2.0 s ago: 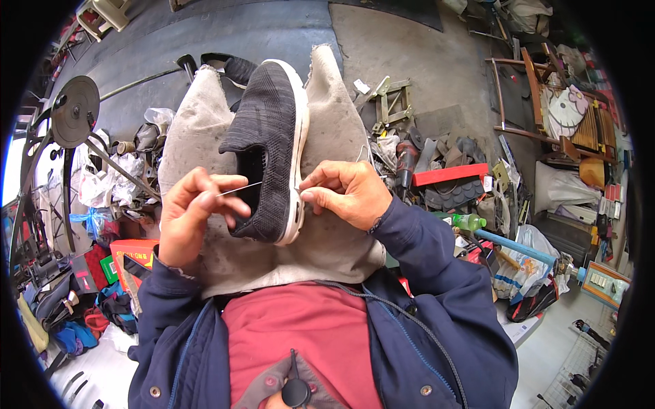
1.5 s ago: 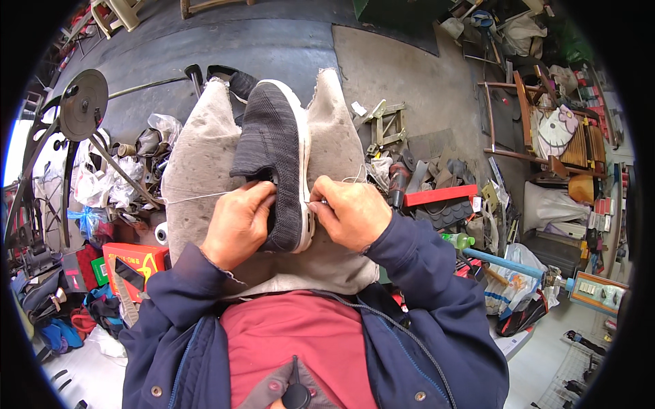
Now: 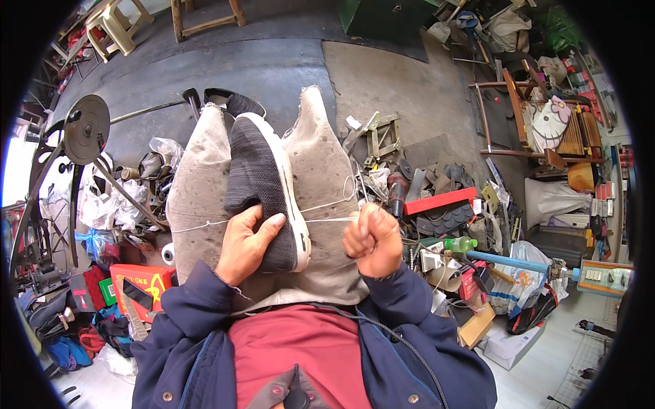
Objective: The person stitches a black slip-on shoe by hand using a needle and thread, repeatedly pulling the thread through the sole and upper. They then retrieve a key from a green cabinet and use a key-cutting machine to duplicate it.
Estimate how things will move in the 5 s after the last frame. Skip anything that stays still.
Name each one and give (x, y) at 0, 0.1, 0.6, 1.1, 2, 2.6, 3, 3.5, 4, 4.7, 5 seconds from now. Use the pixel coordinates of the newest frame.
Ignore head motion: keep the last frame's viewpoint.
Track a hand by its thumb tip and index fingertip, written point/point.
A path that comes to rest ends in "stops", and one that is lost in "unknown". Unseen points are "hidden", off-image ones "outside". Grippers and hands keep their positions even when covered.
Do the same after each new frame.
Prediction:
black slip-on shoe with white sole: (264, 190) (265, 191) (263, 193) (270, 190) (259, 176) (250, 176) (254, 181) stops
metal stitching awl needle: (362, 190) (335, 221) (322, 218) (319, 220) (315, 205) (287, 228) (298, 230) (359, 186) (317, 201) (308, 210) (301, 216)
white sewing thread: (327, 219) (320, 220) (303, 212) (206, 225) (220, 194) (308, 199) (314, 200) (314, 196) (303, 198) (201, 200) (197, 216)
left hand: (280, 217)/(284, 214) (280, 217)/(285, 213) (250, 227)/(258, 234) (155, 185)/(171, 203) (291, 214)/(278, 195) (273, 222)/(279, 215) (266, 209)/(265, 205) (266, 206)/(264, 204) (268, 207)/(266, 204) (263, 199)/(268, 194) (192, 193)/(212, 190)
right hand: (367, 211)/(363, 228) (334, 234)/(343, 239) (301, 233)/(320, 228) (302, 227)/(321, 217) (306, 210)/(321, 214) (297, 235)/(290, 225) (310, 236)/(305, 227) (377, 193)/(366, 193) (313, 210)/(314, 188) (293, 216)/(301, 205) (276, 237)/(305, 224)

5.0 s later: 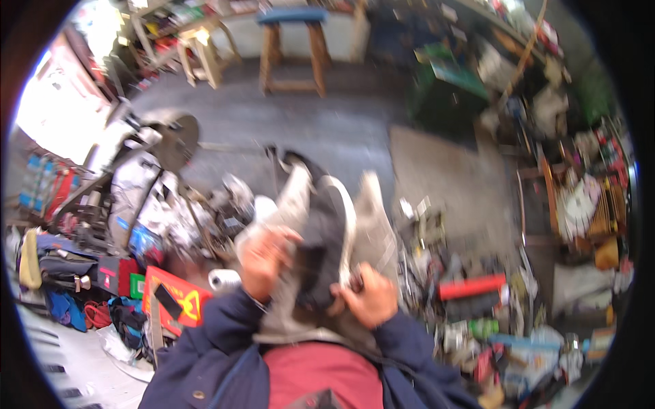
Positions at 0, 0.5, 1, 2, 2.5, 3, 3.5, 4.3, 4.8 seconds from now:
black slip-on shoe with white sole: (327, 243) (321, 245) (326, 245) (325, 242) (324, 243) (323, 242) (325, 240) (330, 236) (335, 231)
metal stitching awl needle: (357, 277) (345, 283) (355, 282) (346, 299) (346, 291) (345, 285) (343, 286) (347, 286) (355, 286)
white sewing thread: (270, 254) (258, 273) (265, 277) (374, 274) stops
left hand: (280, 235)/(294, 238) (159, 236)/(171, 233) (176, 254)/(177, 262) (328, 288)/(330, 278) (326, 283)/(331, 277) (329, 286)/(329, 278) (328, 289)/(319, 284) (335, 285)/(329, 273) (338, 287)/(335, 273)
right hand: (333, 289)/(358, 284) (328, 287)/(351, 288) (344, 282)/(356, 282) (351, 313)/(347, 289) (355, 301)/(343, 283) (356, 291)/(343, 281) (353, 292)/(343, 283) (353, 288)/(344, 280) (356, 286)/(354, 284)

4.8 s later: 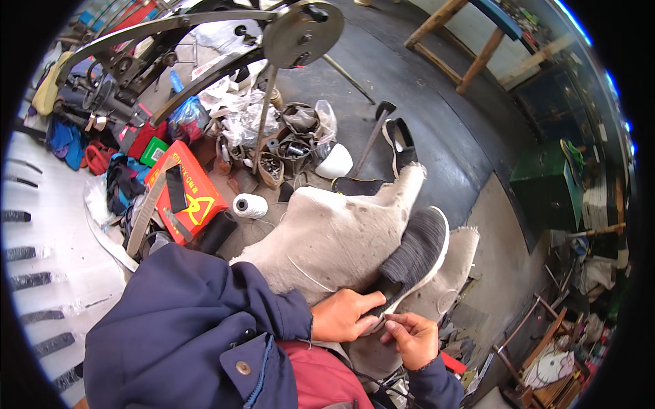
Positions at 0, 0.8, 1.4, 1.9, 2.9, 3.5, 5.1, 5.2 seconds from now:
black slip-on shoe with white sole: (411, 266) (415, 279) (413, 281) (411, 276) (411, 284) stops
metal stitching awl needle: (385, 323) hidden hidden hidden (411, 346) (406, 337) (397, 338) (396, 339)
white sewing thread: (309, 276) (323, 268) (325, 266) (325, 269) (327, 272) (408, 325) (414, 322) (414, 321)
left hand: (375, 321)/(381, 305) (386, 318)/(392, 306) (388, 314)/(389, 306) (391, 313)/(397, 306) (402, 329)/(387, 317) (386, 323)/(372, 310) (381, 332)/(395, 334) (382, 330)/(399, 333)
right hand: (387, 324)/(385, 320) (404, 329)/(408, 327) (411, 328)/(416, 326) (407, 325)/(413, 326) (418, 361)/(419, 321) (379, 329)/(398, 338) (397, 349)/(390, 338) (395, 349)/(388, 336)

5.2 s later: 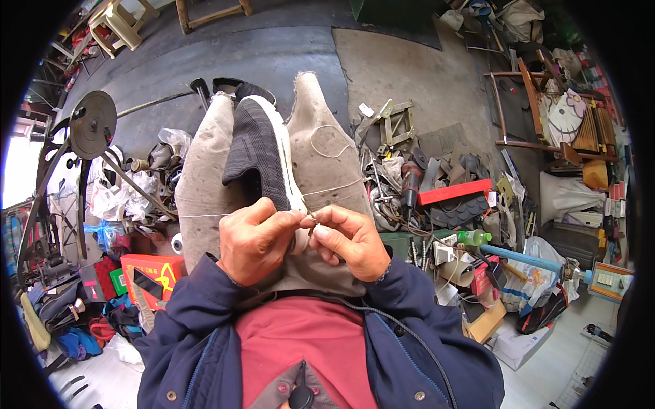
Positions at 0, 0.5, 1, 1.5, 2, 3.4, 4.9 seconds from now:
metal stitching awl needle: (312, 220) (329, 201) (332, 198) (318, 212) (309, 227) (338, 196) hidden
white sewing thread: (330, 189) (314, 203) (318, 206) (316, 215) (326, 190) (321, 194) (249, 215)
left hand: (292, 224)/(300, 212) (289, 217)/(292, 203) (292, 219)/(293, 199) (294, 220)/(299, 205) (283, 203)/(284, 203) (297, 194)/(295, 190) (211, 180)/(230, 178)
right hand: (319, 228)/(305, 223) (333, 216)/(323, 203) (334, 215)/(323, 201) (329, 220)/(318, 214) (321, 240)/(319, 229) (353, 195)/(345, 198) (297, 220)/(328, 211)

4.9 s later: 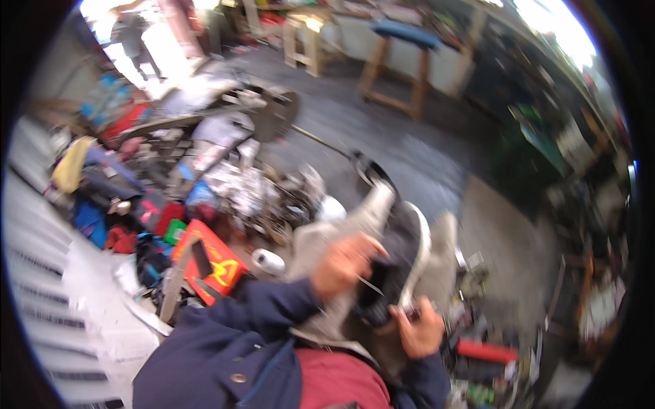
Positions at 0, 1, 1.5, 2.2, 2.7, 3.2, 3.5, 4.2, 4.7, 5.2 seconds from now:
black slip-on shoe with white sole: (397, 264) (377, 262) (372, 262) (306, 190) (322, 218) hidden hidden hidden hidden (324, 217)
white sewing thread: (370, 286) (324, 278) (421, 313) (421, 313) hidden hidden hidden hidden hidden hidden
beige canvas lap cloth: (343, 245) (343, 245) (343, 245) (343, 245) (381, 296) (315, 263) (279, 258) (236, 245) stops
key with black head: hidden hidden hidden hidden hidden hidden hidden (201, 34) (205, 53) (402, 246)
left hand: (372, 248)/(380, 256) (251, 214)/(251, 222) (375, 325)/(375, 302) (315, 215)/(309, 210) (310, 221)/(311, 208) (319, 343)/(340, 331) (347, 315)/(335, 304) (181, 120)/(201, 126) (216, 61)/(223, 63) (379, 243)/(381, 247)
right hand: (392, 310)/(414, 316) (404, 310)/(412, 309) (412, 345)/(417, 341) (438, 344)/(447, 341) (473, 307)/(486, 294) (351, 260)/(353, 236) (408, 261)/(415, 249) (400, 269)/(406, 256) (410, 275)/(417, 263) (398, 242)/(393, 240)

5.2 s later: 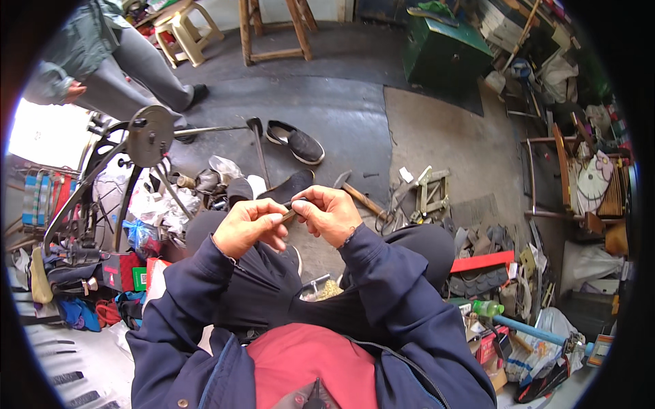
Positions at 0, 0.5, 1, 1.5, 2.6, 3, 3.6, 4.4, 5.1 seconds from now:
key with black head: (293, 210) (323, 202) (325, 222) hidden hidden hidden hidden hidden hidden
black insole with yellow marking: (432, 15) (432, 15) (432, 15) (432, 15) (432, 15) (437, 25) (341, 124) hidden hidden
crumpled green cloth: (437, 7) (437, 7) (437, 7) (437, 7) (437, 7) (432, 11) (515, 61) (530, 81) (530, 81)
green cabinet lid: (455, 33) (455, 33) (455, 33) (455, 33) (455, 33) (455, 33) (455, 33) (449, 29) outside
left hand: (276, 214)/(284, 214) (303, 205)/(313, 204) (319, 231)/(321, 224) (311, 239)/(318, 245) (437, 17)/(433, 16) (428, 27)/(413, 20) (367, 145)/(351, 150) (410, 55)/(406, 63) outside
right hand: (296, 202)/(294, 201) (331, 205)/(325, 211) (322, 234)/(324, 239) (365, 267)/(356, 266) (519, 60)/(513, 60) (452, 18)/(445, 9) (524, 61)/(524, 59) (503, 80)/(500, 85) (525, 81)/(522, 84)

